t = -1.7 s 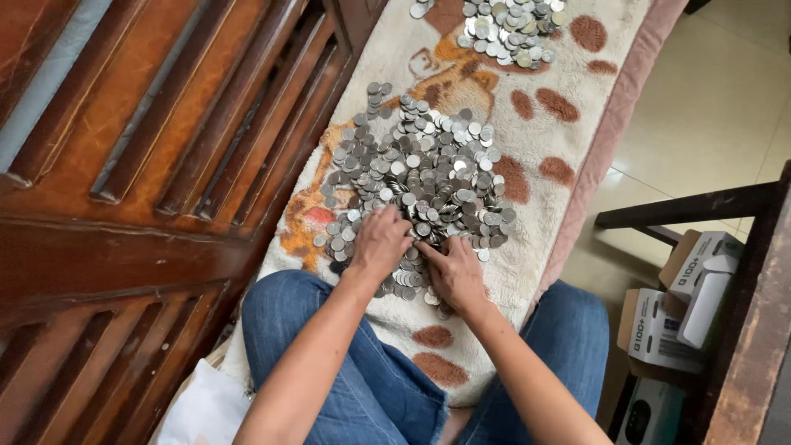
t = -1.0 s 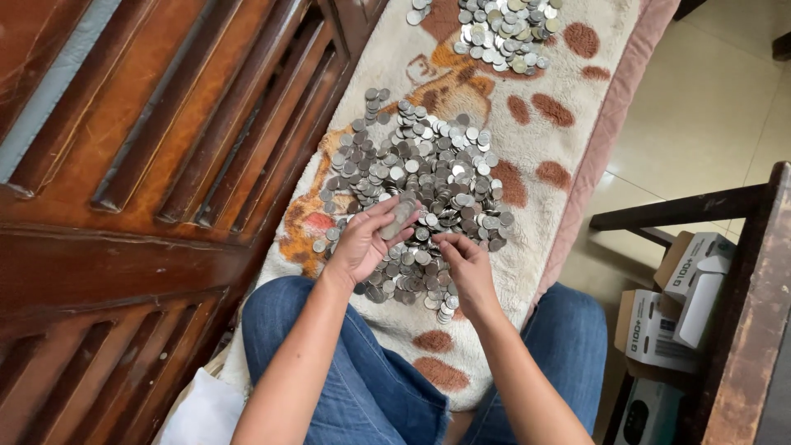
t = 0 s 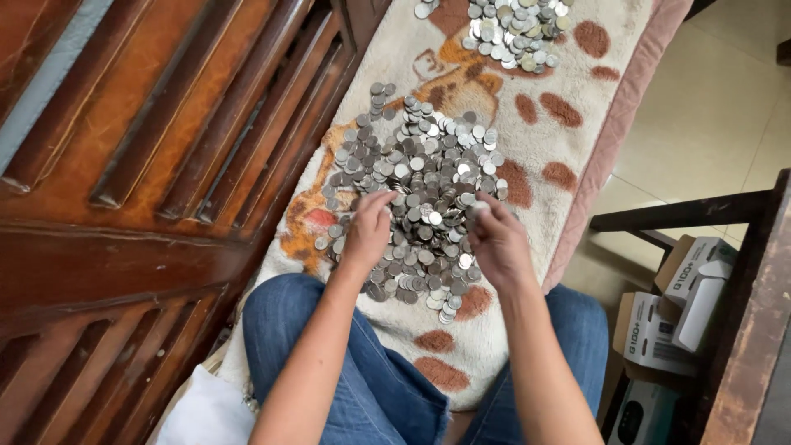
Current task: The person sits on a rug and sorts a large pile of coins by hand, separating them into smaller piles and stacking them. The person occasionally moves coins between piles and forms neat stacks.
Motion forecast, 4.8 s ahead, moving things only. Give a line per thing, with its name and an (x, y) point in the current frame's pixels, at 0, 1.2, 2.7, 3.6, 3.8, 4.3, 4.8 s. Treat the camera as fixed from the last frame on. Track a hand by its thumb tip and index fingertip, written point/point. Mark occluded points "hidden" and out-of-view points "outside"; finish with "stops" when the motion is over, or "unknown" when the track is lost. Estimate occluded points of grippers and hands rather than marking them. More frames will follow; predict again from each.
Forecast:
left hand: (384, 212)/(396, 194) (413, 307)/(410, 263) (359, 222)/(358, 198) (361, 217)/(330, 221) (368, 219)/(335, 231) (373, 208)/(358, 216) (464, 211)/(415, 191)
right hand: (480, 211)/(480, 196) (445, 321)/(458, 293) (432, 311)/(435, 295) (411, 262)/(422, 244) (455, 237)/(453, 233) (468, 285)/(457, 284) (466, 281)/(456, 279)

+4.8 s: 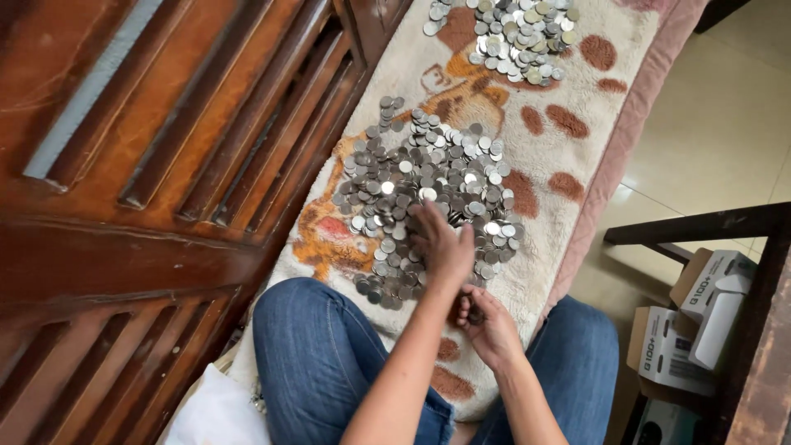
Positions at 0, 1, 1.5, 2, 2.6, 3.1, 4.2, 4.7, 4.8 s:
small stack of silver coins: (473, 313) (475, 314) (456, 279) (434, 240) (444, 260) (442, 290) (461, 297) (455, 312) (457, 309)
left hand: (469, 221)/(422, 200) (403, 257)/(393, 255) (395, 260)/(392, 249) (404, 251)/(400, 249) (411, 252)/(407, 239) (441, 277)/(449, 272) (351, 230)/(359, 216) (376, 219)/(375, 208) (386, 217)/(381, 207)
right hand: (473, 291)/(463, 288) (474, 292)/(464, 288) (395, 240)/(392, 229) (437, 244)/(436, 253) (449, 263)/(442, 260) (450, 267)/(443, 271) (473, 275)/(456, 275) (462, 290)/(449, 293) (464, 286)/(450, 289)

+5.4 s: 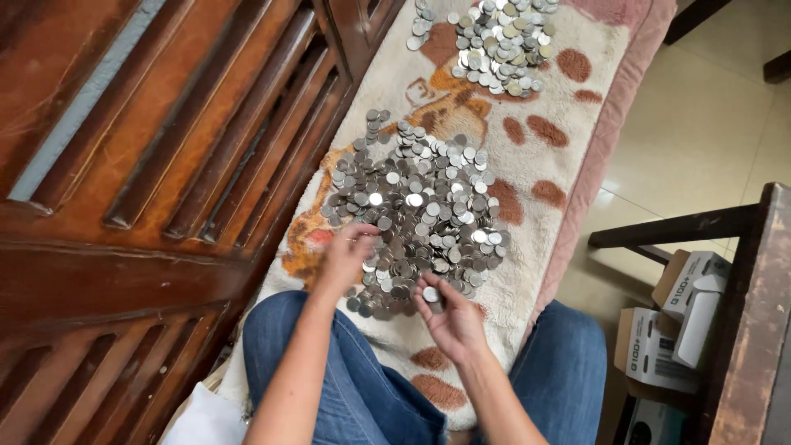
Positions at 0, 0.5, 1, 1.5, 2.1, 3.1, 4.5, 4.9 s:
small stack of silver coins: (433, 298) (513, 145) hidden hidden hidden hidden hidden hidden
left hand: (366, 242)/(376, 232) (356, 229)/(356, 223) (350, 232)/(353, 218) (361, 235)/(357, 216) (359, 235)/(355, 218) (360, 222)/(355, 220) (446, 218)/(423, 191) (410, 224)/(405, 200)
right hand: (441, 283)/(425, 275) (499, 141)/(505, 132) (435, 149)/(441, 132) (414, 213)/(426, 201) (404, 269)/(397, 241) (513, 249)/(506, 245) (450, 210)/(454, 221) (449, 229)/(436, 213)

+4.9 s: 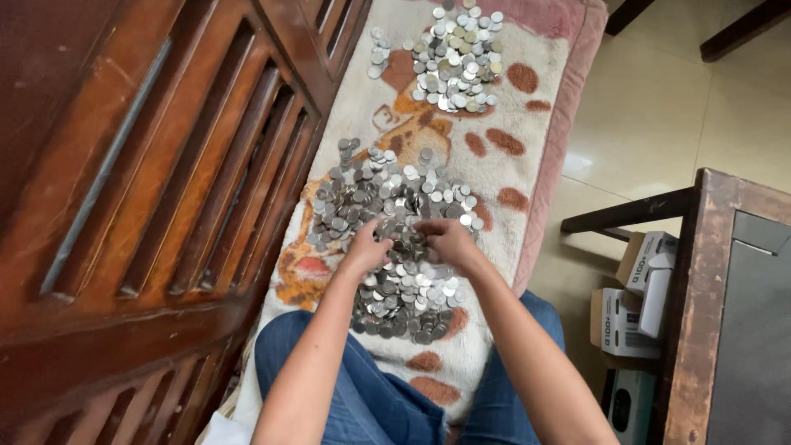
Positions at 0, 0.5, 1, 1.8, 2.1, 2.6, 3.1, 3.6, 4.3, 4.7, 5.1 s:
left hand: (391, 242)/(384, 219) (358, 238)/(360, 220) (390, 245)/(389, 238) (378, 244)/(369, 241) (393, 241)/(381, 239) (378, 222)/(378, 216) (362, 261)/(360, 258) (349, 260)/(353, 257) (382, 278)/(379, 268) (355, 250)/(363, 257) (358, 226)/(369, 218)
right hand: (427, 244)/(413, 230) (456, 251)/(449, 238) (436, 269)/(431, 258) (431, 236)/(434, 231) (430, 241)/(430, 230) (411, 224)/(409, 212) (428, 220)/(429, 216) (399, 187)/(399, 186) (437, 292)/(431, 285) (429, 270)/(422, 256) (471, 255)/(463, 263)

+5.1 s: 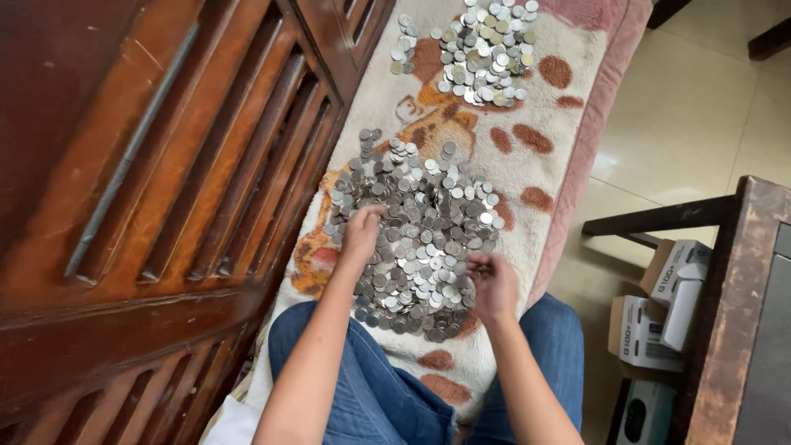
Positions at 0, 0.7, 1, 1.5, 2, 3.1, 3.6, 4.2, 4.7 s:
left hand: (376, 218)/(387, 210) (456, 285)/(463, 274) (403, 253)/(411, 248) (353, 279)/(358, 270) (328, 313)/(333, 305) (382, 293)/(360, 275) (378, 260)/(389, 255) (382, 261)/(391, 254) (375, 254)/(379, 232)
right hand: (490, 253)/(481, 260) (473, 268)/(457, 279) (465, 233)/(474, 226) (449, 143)/(460, 146) (495, 132)/(494, 137) (469, 245)/(476, 237) (501, 257)/(499, 249) (436, 292)/(428, 285) (421, 288)/(422, 270)

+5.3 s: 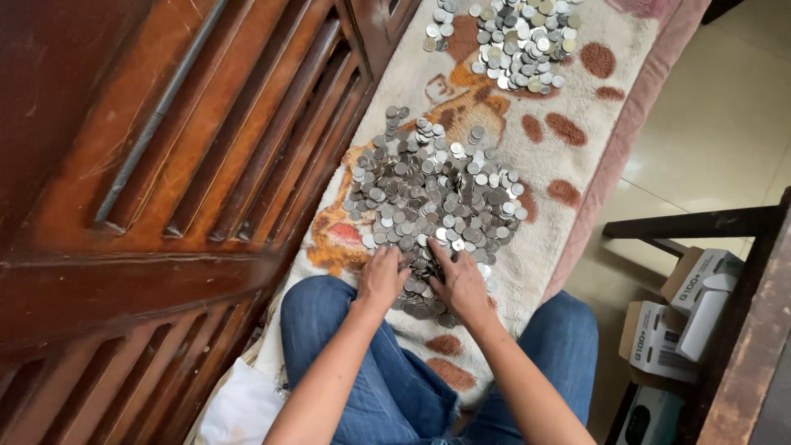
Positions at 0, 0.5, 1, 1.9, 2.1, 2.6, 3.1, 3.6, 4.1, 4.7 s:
left hand: (408, 270)/(401, 264) (450, 237)/(462, 233) (424, 281)/(415, 223) (394, 222)/(398, 207) (386, 217)/(394, 205) (392, 213)/(409, 202) (369, 218)/(380, 206) (362, 185)/(365, 159) (398, 199)/(390, 197) (409, 248)/(423, 233)
right hand: (432, 282)/(430, 241) (476, 223)/(452, 226) (431, 299)/(448, 246) (465, 231)/(459, 215) (487, 219)/(479, 204) (502, 228)/(495, 219) (511, 154)/(509, 141) (406, 153)/(397, 144) (394, 185)/(401, 180) (452, 228)/(443, 219)

